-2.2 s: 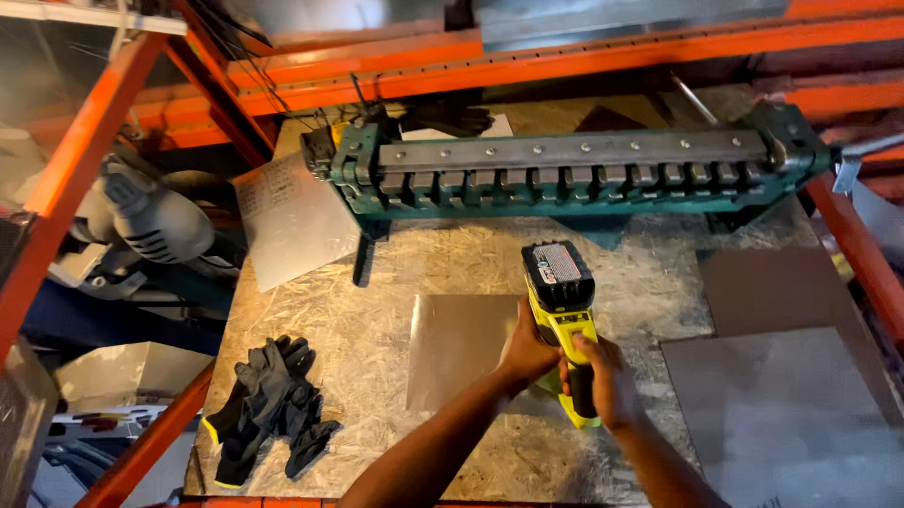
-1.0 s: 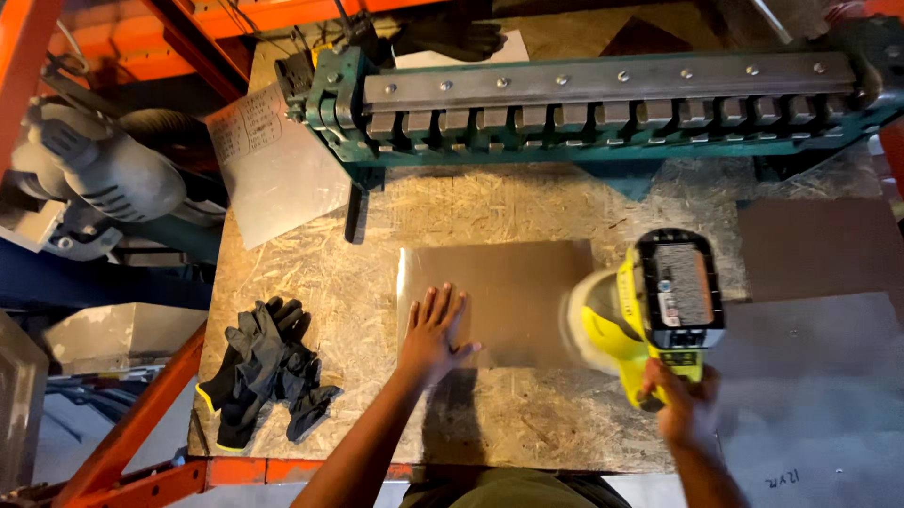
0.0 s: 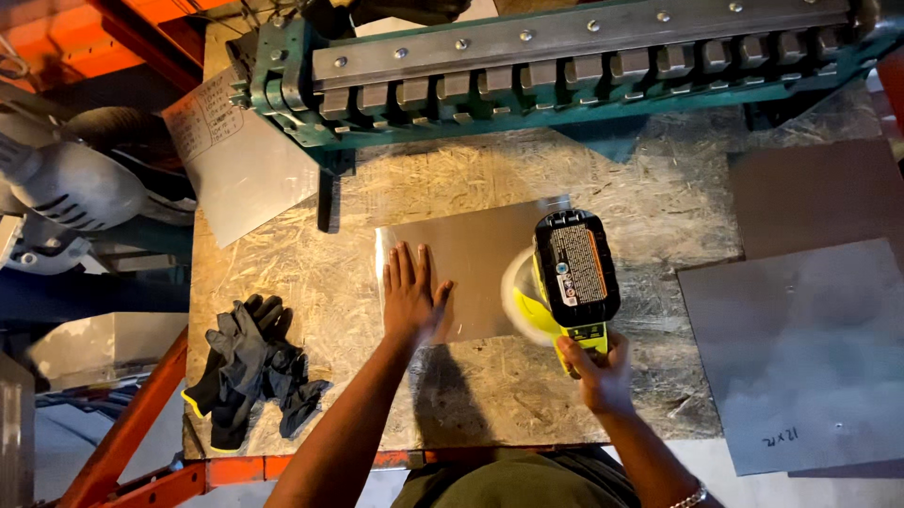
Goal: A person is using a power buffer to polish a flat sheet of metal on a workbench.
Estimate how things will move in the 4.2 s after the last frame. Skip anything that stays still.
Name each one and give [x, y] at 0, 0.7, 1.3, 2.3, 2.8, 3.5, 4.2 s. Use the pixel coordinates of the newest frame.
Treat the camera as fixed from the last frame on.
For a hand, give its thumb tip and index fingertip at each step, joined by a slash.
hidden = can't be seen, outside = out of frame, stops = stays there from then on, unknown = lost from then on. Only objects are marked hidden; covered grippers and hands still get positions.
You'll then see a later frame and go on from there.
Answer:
yellow cordless power buffer: [564, 292] [585, 286] [561, 236] [581, 282] [549, 275] [560, 236] [568, 294]
right hand: [563, 341]/[573, 343] [574, 351]/[582, 354] [545, 290]/[560, 299] [574, 353]/[580, 355] [547, 340]/[553, 338] [547, 291]/[559, 304] [559, 363]/[569, 368]

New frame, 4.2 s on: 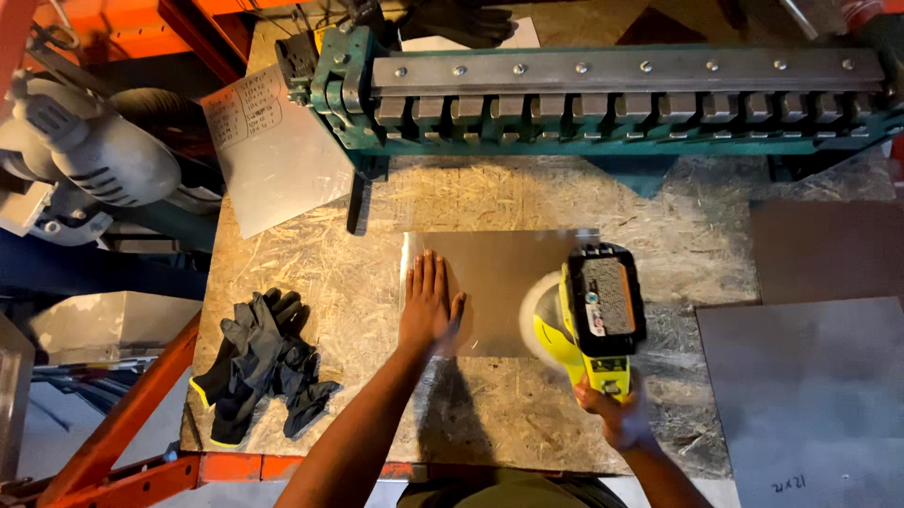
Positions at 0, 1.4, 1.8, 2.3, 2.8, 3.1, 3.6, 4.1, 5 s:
yellow cordless power buffer: [590, 319] [604, 331] [572, 287] [579, 227] [598, 297] [591, 328] [578, 240] [598, 259] [564, 278]
right hand: [576, 387]/[586, 393] [589, 404]/[596, 403] [550, 349]/[582, 334] [556, 275]/[570, 290] [590, 364]/[594, 358] [580, 398]/[585, 396] [554, 289]/[575, 299] [607, 303]/[608, 313] [551, 341]/[582, 321]

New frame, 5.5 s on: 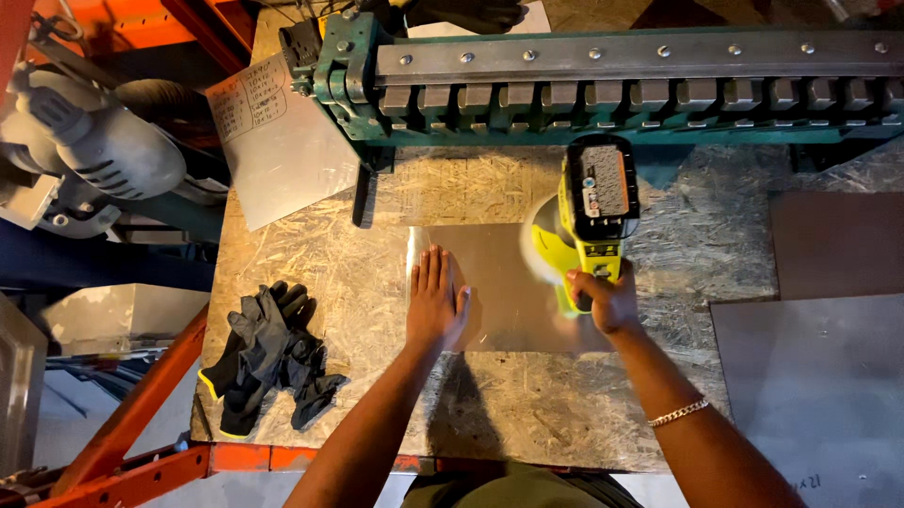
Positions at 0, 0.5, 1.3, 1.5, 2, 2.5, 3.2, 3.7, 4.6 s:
yellow cordless power buffer: [586, 220] [615, 269] [544, 276] [553, 241] [603, 239] [573, 320] [570, 231] [608, 245] [582, 253]
left hand: [467, 288]/[446, 254] [467, 289]/[446, 254] [463, 290]/[442, 254] [466, 289]/[445, 257] [467, 287]/[446, 259] [461, 287]/[443, 257] [463, 287]/[447, 259] [462, 286]/[446, 258] [458, 299]/[454, 284]
right hand: [561, 271]/[577, 294] [591, 334]/[610, 352] [526, 343]/[541, 343] [538, 304]/[558, 308] [571, 292]/[594, 316] [562, 393]/[570, 390] [548, 285]/[564, 292] [586, 294]/[601, 311] [559, 310]/[577, 325]

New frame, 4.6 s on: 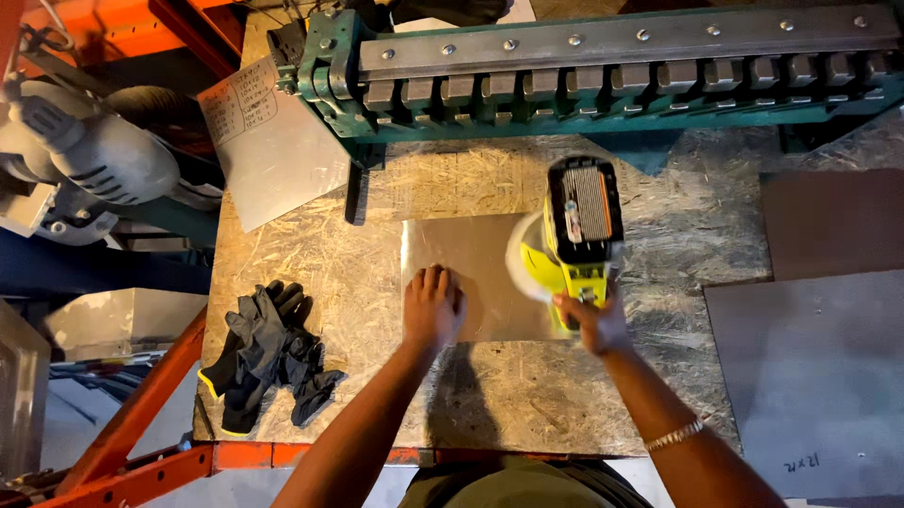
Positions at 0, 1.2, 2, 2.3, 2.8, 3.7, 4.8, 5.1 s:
yellow cordless power buffer: [572, 237] [579, 263] [458, 216] [433, 205] [486, 217] [585, 243] [459, 233] [532, 229]
left hand: [453, 289]/[449, 274] [450, 315]/[445, 275] [459, 332]/[451, 312] [464, 342]/[453, 313] [459, 343]/[451, 312] [468, 350]/[453, 315] [471, 360]/[453, 338] [459, 348]/[449, 329]
right hand: [552, 295]/[570, 308] [574, 308]/[589, 325] [452, 273]/[475, 269] [431, 261]/[445, 265] [480, 273]/[500, 283] [600, 283]/[589, 313] [462, 291]/[480, 289] [526, 288]/[542, 282]

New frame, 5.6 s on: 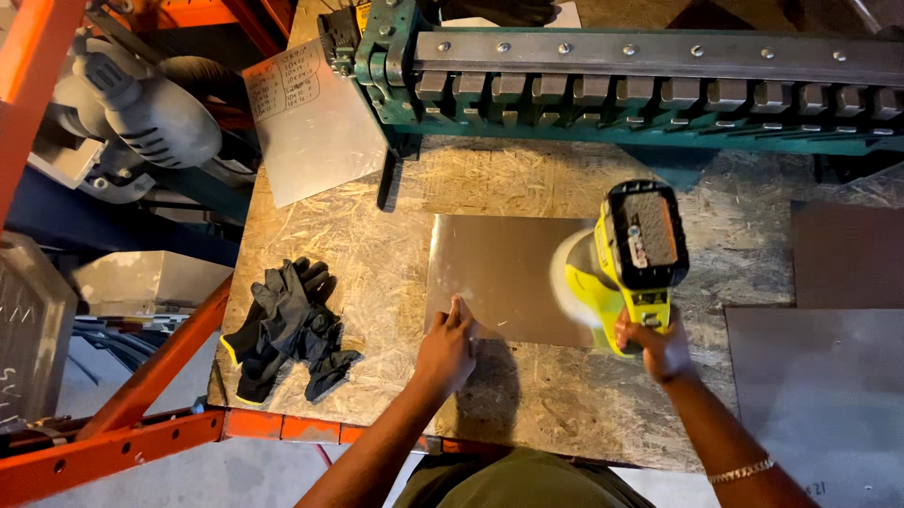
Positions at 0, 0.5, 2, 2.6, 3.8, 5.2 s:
yellow cordless power buffer: [629, 262] [544, 269] [615, 260] [601, 288] [453, 292] [529, 296]
left hand: [473, 343]/[473, 320] [478, 368]/[475, 335] [479, 367]/[474, 338] [442, 263]/[457, 240] [446, 248]/[448, 230] [433, 252]/[455, 244]
right hand: [616, 326]/[638, 319] [534, 329]/[550, 333] [600, 324]/[613, 328] [587, 359]/[596, 355] [467, 358]/[480, 355] [536, 371]/[552, 335]

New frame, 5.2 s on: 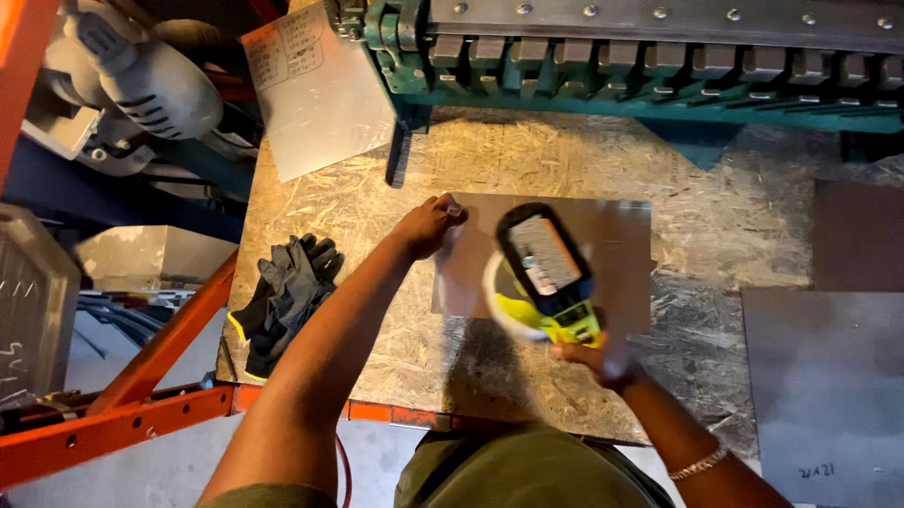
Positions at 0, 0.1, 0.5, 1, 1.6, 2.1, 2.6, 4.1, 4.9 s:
yellow cordless power buffer: [541, 275] [514, 276] [452, 277] [524, 278] [644, 267] [598, 206] [511, 188] [655, 213] [629, 292]
left hand: [443, 230]/[465, 221] [444, 229]/[464, 223] [462, 222]/[458, 215] [446, 227]/[464, 223] [461, 280]/[471, 218] [461, 263]/[474, 228] [478, 299]/[478, 286] [493, 332]/[483, 296] [497, 334]/[487, 296]
right hand: [547, 351]/[563, 315] [510, 343]/[530, 310] [468, 348]/[481, 332] [526, 350]/[537, 325] [636, 333]/[657, 313] [640, 240]/[600, 266] [503, 242]/[527, 235] [669, 252]/[650, 273] [629, 367]/[631, 366]

